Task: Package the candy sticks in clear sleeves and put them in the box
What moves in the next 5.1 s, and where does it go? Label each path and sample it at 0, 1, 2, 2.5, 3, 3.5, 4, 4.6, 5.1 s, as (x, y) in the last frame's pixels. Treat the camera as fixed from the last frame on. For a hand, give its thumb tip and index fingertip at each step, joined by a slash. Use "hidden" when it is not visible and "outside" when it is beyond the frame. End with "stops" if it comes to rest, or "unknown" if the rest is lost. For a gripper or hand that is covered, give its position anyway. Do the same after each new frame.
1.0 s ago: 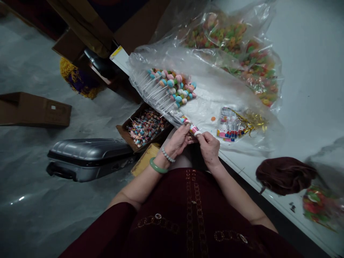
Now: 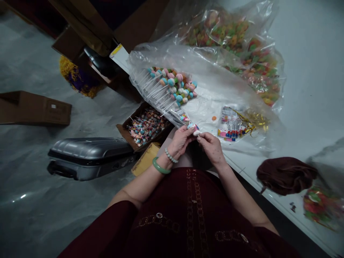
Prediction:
clear printed sleeve: (189, 125) (183, 123) (186, 124) (189, 121) (187, 120) (192, 118) (195, 120) (193, 128) (191, 121)
left hand: (197, 127)/(195, 129) (184, 118)/(190, 122) (189, 119)/(189, 118) (196, 125)/(196, 124) (194, 124)/(193, 125) (194, 131)/(195, 128) (194, 132)/(191, 134) (197, 131)/(199, 131) (202, 132)/(201, 134)
right hand: (198, 137)/(199, 143) (192, 137)/(191, 141) (196, 134)/(192, 140) (193, 133)/(197, 142) (194, 134)/(194, 138) (195, 136)/(195, 139) (197, 140)/(200, 141) (196, 141)/(199, 147) (199, 139)/(200, 144)

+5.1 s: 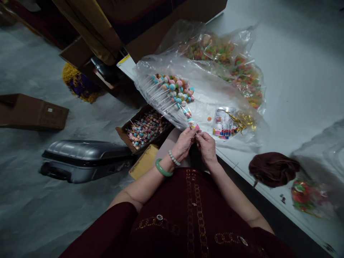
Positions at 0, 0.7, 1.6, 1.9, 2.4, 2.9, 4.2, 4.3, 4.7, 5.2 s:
pastel candy stick: (191, 123) (185, 128) (186, 129) (183, 128) (179, 126) (181, 128) (190, 131) (191, 132) (204, 130) (189, 123)
clear printed sleeve: (190, 119) (183, 126) (184, 126) (182, 125) (176, 124) (179, 126) (188, 128) (189, 128) (206, 128) (191, 120)
left hand: (199, 128)/(198, 131) (197, 140)/(194, 144) (195, 135)/(192, 137) (191, 131)/(187, 135) (188, 128)/(189, 131) (192, 131)/(195, 134) (202, 144)/(201, 142) (200, 145)/(201, 145) (201, 140)/(199, 145) (187, 129)/(183, 136)
right hand: (197, 135)/(197, 140) (196, 134)/(196, 138) (194, 139)/(189, 138) (189, 142)/(185, 142) (190, 135)/(189, 138) (189, 133)/(191, 136) (195, 141)/(196, 150) (195, 145)/(197, 150) (204, 131)/(205, 134) (230, 117)/(227, 119)

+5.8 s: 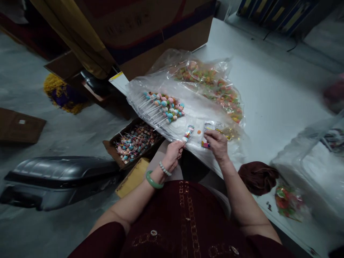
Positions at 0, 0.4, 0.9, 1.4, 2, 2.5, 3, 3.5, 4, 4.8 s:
pastel candy stick: (187, 136) (186, 133) (182, 131) (191, 138) (189, 164) (187, 138) (175, 151) hidden hidden hidden
clear printed sleeve: (188, 133) (186, 131) (182, 129) (192, 136) (191, 165) (191, 136) (176, 150) hidden hidden hidden
gold twist tie: (205, 134) (186, 140) (189, 143) (187, 146) (180, 161) (177, 141) hidden hidden hidden hidden
pastel candy stick: hidden hidden hidden hidden hidden hidden hidden (167, 116) (192, 130) (198, 132)
left hand: (186, 141)/(184, 148) (188, 141)/(184, 148) (184, 140)/(182, 145) (190, 145)/(186, 151) (182, 160)/(177, 163) (175, 141)/(178, 145) (175, 154)/(178, 150) (141, 142)/(139, 138) (181, 119)/(182, 121) (189, 111)/(187, 114)
right hand: (206, 135)/(203, 135) (188, 146)/(184, 144) (192, 147)/(192, 149) (190, 147)/(189, 150) (179, 163)/(179, 166) (180, 142)/(176, 148) (177, 153)/(180, 154) (161, 123)/(159, 120) (197, 142)/(195, 137) (203, 141)/(202, 145)

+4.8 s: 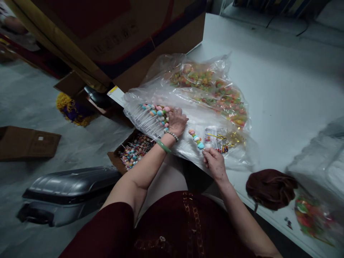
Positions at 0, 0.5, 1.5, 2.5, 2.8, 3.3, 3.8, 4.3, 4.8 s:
pastel candy stick: (198, 141) (199, 143) (222, 156) (224, 154) (236, 159) outside (331, 213) (215, 160) (167, 143)
clear printed sleeve: hidden hidden (210, 142) (204, 147) (223, 158) (313, 213) (296, 210) (207, 175) (154, 156)
loose pink candy piece: hidden (186, 132) (184, 139) stops
left hand: (187, 118)/(185, 120) (187, 135)/(188, 137) (201, 146)/(202, 148) (200, 147)/(197, 152) (227, 180)/(218, 171) (270, 193)/(267, 192) unknown
right hand: (203, 151)/(203, 156) (203, 153)/(204, 156) (227, 169)/(227, 170) (223, 168)/(223, 168) (227, 171)/(228, 170) (319, 219)/(321, 222) (298, 217)/(296, 217) (209, 176)/(208, 169) (159, 158)/(163, 155)

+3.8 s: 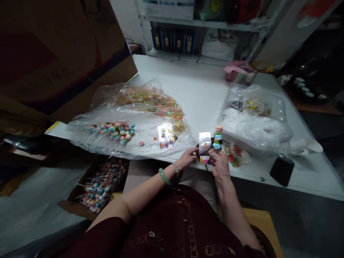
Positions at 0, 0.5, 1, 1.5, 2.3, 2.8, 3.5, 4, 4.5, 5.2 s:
pastel candy stick: (218, 140) (156, 141) (118, 146) (122, 146) (156, 143) (141, 148) (151, 155) (149, 160) (150, 162) (143, 164)
clear printed sleeve: (205, 147) (152, 153) (108, 161) (98, 158) (132, 147) (127, 160) (129, 158) (125, 159) (128, 161) (138, 162)
right hand: (208, 150)/(211, 152) (155, 154)/(156, 151) (114, 161)/(119, 159) (127, 153)/(129, 155) (159, 152)/(160, 154) (146, 159)/(149, 158) (159, 163)/(157, 163) (165, 165)/(158, 162) (157, 168)/(159, 169) (151, 172)/(154, 172)

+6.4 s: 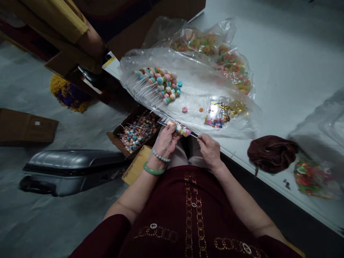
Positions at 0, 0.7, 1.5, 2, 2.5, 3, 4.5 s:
pastel candy stick: (180, 129) (180, 127) (182, 125) (186, 130) (210, 131) (189, 124) (193, 123)
clear printed sleeve: (175, 127) (177, 124) (180, 122) (184, 127) (212, 129) (190, 122) (195, 121)
gold twist tie: hidden hidden hidden hidden hidden (227, 111) (191, 131)
left hand: (178, 122)/(176, 124) (193, 135)/(189, 132) (192, 131)/(190, 131) (199, 138)/(201, 132) (205, 141)/(202, 145) (186, 132)/(184, 138) (193, 132)/(188, 138)
right hand: (199, 141)/(197, 142) (193, 142)/(191, 141) (187, 140)/(187, 134) (194, 138)/(192, 141) (206, 127)/(206, 128) (226, 114)/(222, 114) (195, 132)/(192, 135)

